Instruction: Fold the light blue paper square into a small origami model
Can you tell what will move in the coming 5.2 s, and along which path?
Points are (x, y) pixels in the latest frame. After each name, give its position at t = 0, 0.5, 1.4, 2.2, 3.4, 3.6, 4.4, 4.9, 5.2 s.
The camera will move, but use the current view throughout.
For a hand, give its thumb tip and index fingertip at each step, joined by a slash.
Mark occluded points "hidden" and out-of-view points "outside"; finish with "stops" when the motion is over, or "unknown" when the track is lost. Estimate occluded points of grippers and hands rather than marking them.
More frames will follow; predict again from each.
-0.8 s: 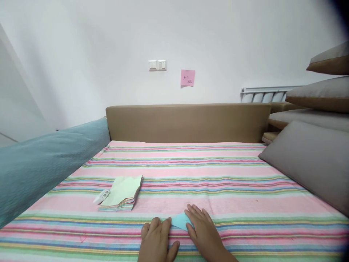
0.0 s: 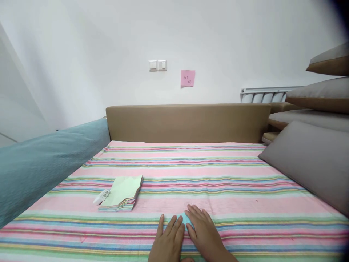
left hand: outside/(189, 225) outside/(187, 225) outside/(188, 226) outside/(186, 225) (190, 261)/(186, 226) outside/(185, 226) (169, 251)/(168, 222) (188, 252)/(187, 222) (187, 253)/(183, 219)
right hand: (188, 224)/(184, 211) (188, 224)/(184, 211) (199, 229)/(201, 211) (193, 246)/(191, 224) (192, 256)/(185, 228) (193, 254)/(186, 228) (196, 251)/(190, 227) (196, 251)/(190, 227) (201, 241)/(196, 221)

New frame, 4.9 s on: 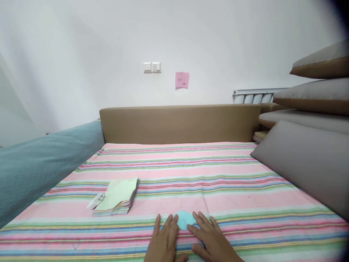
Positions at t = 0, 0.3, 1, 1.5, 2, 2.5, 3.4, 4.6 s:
left hand: (185, 252)/(184, 222) (184, 253)/(180, 220) (184, 254)/(180, 220) (181, 253)/(177, 220) (170, 252)/(169, 218) (171, 252)/(169, 218) (171, 251)/(169, 218) (178, 236)/(175, 230)
right hand: (193, 250)/(186, 227) (198, 240)/(193, 221) (188, 235)/(182, 215) (188, 231)/(185, 212) unknown

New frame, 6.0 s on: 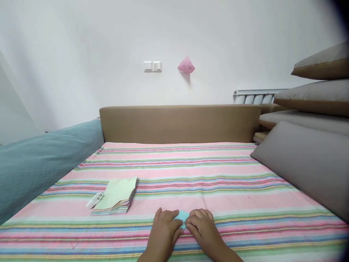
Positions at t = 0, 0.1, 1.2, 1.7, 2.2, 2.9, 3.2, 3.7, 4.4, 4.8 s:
left hand: (179, 230)/(183, 227) (180, 229)/(184, 228) (177, 223)/(176, 227) stops

